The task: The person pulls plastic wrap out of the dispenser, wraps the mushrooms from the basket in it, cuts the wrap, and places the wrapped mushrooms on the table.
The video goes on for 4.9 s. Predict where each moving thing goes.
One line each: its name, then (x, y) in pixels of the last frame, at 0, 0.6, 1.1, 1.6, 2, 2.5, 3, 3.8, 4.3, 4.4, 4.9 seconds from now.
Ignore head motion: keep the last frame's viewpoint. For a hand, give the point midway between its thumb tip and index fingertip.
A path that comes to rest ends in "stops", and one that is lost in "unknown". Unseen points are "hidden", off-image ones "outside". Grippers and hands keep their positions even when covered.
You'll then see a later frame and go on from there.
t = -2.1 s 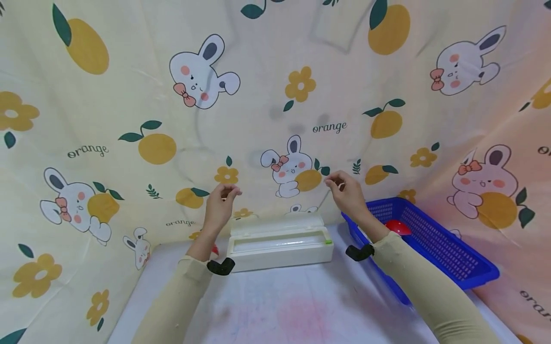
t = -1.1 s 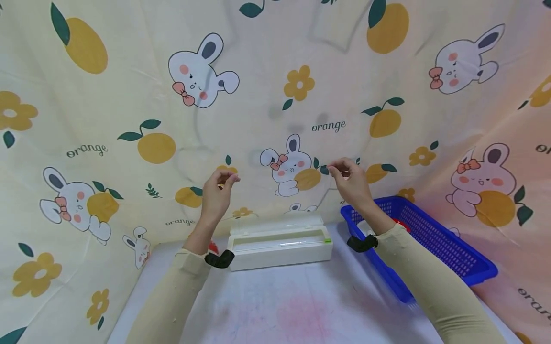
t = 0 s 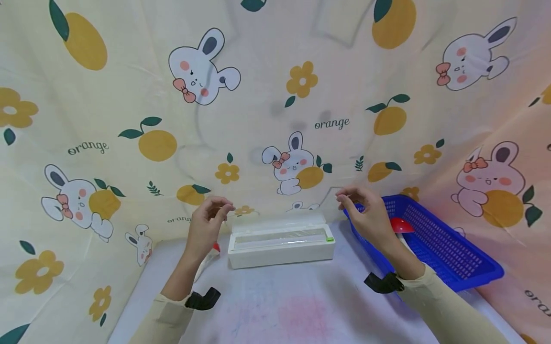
clear plastic wrap sheet: (283, 220) (283, 237) (284, 260) (286, 283) (286, 289) (287, 295) (287, 299) stops
left hand: (236, 205) (234, 237) (237, 270) (245, 308) (246, 326) (249, 333) (254, 329) (259, 325) stops
right hand: (343, 195) (345, 231) (344, 264) (343, 288) (343, 303) (342, 320) (343, 333) (348, 304) (365, 252) (369, 245) (378, 225)

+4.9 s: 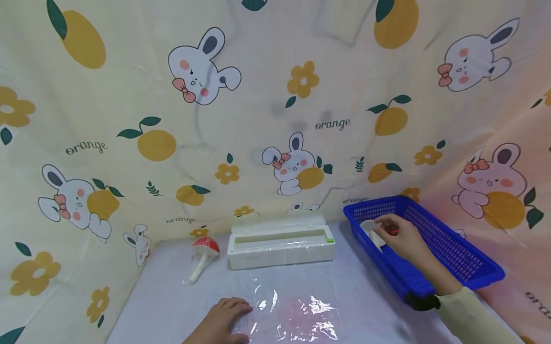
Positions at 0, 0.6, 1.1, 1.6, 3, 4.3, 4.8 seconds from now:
red-capped toy mushroom: (372, 232) (372, 232) (373, 234) (374, 233) (380, 220) (299, 252) (279, 284)
right hand: (378, 226) (389, 225) (383, 235) (383, 243) (389, 226) (322, 260) (306, 287)

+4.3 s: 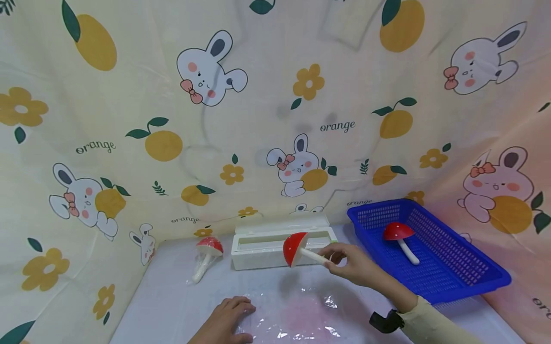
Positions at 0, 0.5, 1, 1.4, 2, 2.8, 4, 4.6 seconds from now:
clear plastic wrap sheet: (292, 303) (292, 304) (292, 308) (292, 308) (289, 304) (288, 295) (291, 293) (285, 286)
red-capped toy mushroom: (303, 252) (283, 284) (276, 298) (274, 303) (273, 301) (273, 297) (274, 291) (274, 290)
left hand: (262, 324) (260, 330) (256, 334) (255, 334) (256, 322) (265, 298) (267, 286) (267, 284)
right hand: (326, 261) (309, 288) (302, 299) (300, 304) (297, 300) (299, 294) (339, 327) (316, 281)

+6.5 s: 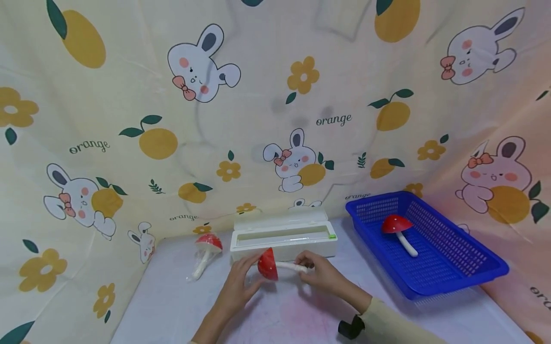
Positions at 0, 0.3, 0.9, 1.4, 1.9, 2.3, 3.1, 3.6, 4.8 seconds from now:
clear plastic wrap sheet: (283, 267) (283, 261) (282, 253) (281, 249) (280, 245) (279, 236) (274, 227) (274, 219) (273, 205)
red-capped toy mushroom: (275, 265) (274, 260) (274, 254) (272, 249) (271, 244) (270, 235) (266, 225) (265, 216) (263, 199)
left hand: (269, 267) (270, 263) (272, 258) (273, 251) (271, 244) (269, 236) (264, 227) (263, 219) (260, 202)
right hand: (302, 269) (301, 263) (301, 251) (298, 248) (299, 245) (296, 234) (292, 227) (292, 214) (292, 195)

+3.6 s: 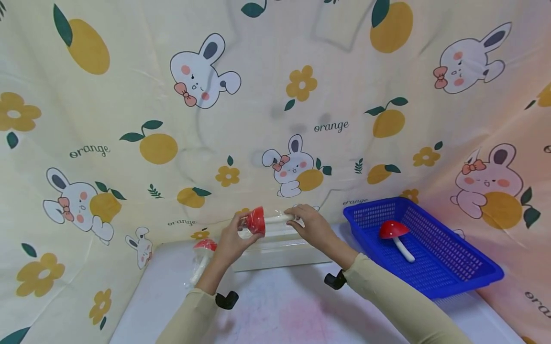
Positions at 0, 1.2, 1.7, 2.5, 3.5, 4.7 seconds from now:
clear plastic wrap sheet: (273, 224) (272, 209) (273, 204) (274, 213) (278, 267) (281, 269)
red-capped toy mushroom: (263, 221) (262, 204) (262, 196) (263, 208) (269, 270) (272, 270)
left hand: (261, 224) (259, 207) (258, 200) (260, 211) (267, 273) (268, 268)
right hand: (291, 219) (290, 199) (290, 194) (293, 204) (300, 272) (295, 273)

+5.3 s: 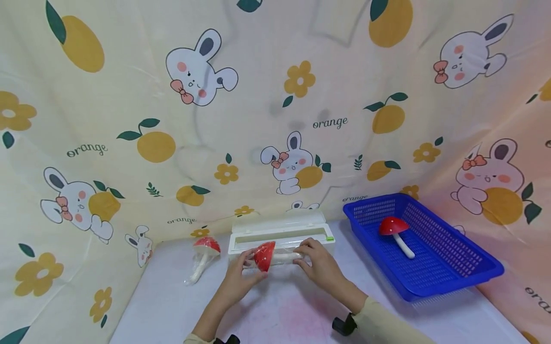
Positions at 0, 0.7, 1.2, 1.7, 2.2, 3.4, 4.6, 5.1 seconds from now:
clear plastic wrap sheet: (281, 256) (276, 236) (275, 226) (275, 221) (276, 226) (281, 270) (286, 269) (290, 271)
red-capped toy mushroom: (272, 256) (267, 234) (266, 222) (267, 216) (267, 223) (274, 273) (277, 273) (280, 274)
left hand: (267, 261) (261, 240) (262, 227) (262, 220) (263, 229) (270, 276) (272, 266) (285, 245)
right hand: (298, 257) (297, 237) (296, 224) (297, 219) (299, 224) (302, 275) (316, 267) (334, 252)

